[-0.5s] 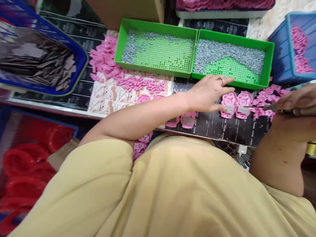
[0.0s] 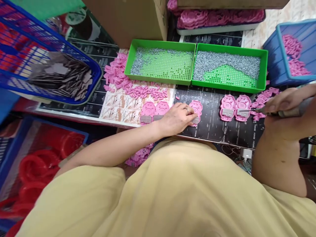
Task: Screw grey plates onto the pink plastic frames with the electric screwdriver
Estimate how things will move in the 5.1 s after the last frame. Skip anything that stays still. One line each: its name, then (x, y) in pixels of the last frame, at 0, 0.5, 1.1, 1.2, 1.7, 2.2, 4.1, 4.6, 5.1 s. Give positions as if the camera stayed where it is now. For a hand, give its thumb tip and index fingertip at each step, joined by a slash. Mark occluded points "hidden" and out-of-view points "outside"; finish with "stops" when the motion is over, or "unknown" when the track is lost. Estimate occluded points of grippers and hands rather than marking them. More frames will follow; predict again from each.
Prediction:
grey electric screwdriver: (299, 110) (301, 49) (273, 40) (268, 41) (272, 74) (261, 76) (255, 74) (261, 68) (267, 62)
pink plastic frame with grey plate: (195, 113) (205, 100) stops
left hand: (194, 122)/(196, 117) (204, 110)/(203, 105) (204, 106)/(202, 103) stops
right hand: outside/(309, 98) (278, 25)/(290, 19) (251, 31)/(259, 28) (248, 32)/(263, 23) (280, 40)/(255, 80) (245, 66)/(231, 89) (235, 66)/(234, 68) unknown

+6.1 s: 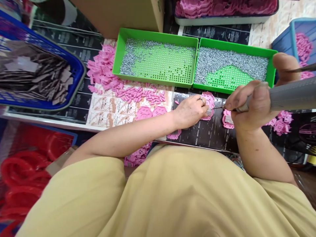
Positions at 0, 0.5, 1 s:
grey electric screwdriver: (282, 97) (303, 68) outside

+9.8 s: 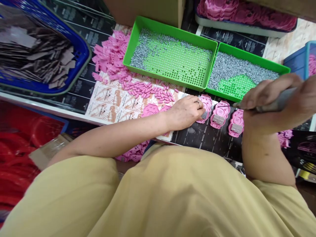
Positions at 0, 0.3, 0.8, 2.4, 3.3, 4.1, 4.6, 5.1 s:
grey electric screwdriver: (284, 100) (280, 107) (272, 112) (295, 119) (282, 135) (276, 142) (271, 148) (262, 129)
left hand: (201, 114)/(201, 112) (202, 112)/(200, 112) (202, 113)/(198, 113) (210, 110)/(206, 109) (200, 116)/(196, 116) (201, 119)/(200, 117) (208, 125)/(203, 122) (203, 122)/(203, 114)
right hand: outside/(271, 99) (264, 94)/(240, 113) (231, 105)/(244, 88) unknown

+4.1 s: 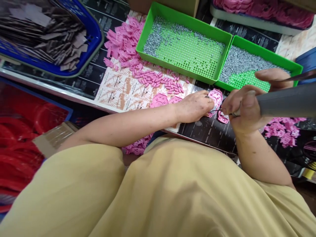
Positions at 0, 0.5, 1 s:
grey electric screwdriver: (301, 120) (298, 124) (288, 107)
left hand: (208, 113)/(207, 110) (216, 118)/(210, 115) (210, 115)/(211, 107)

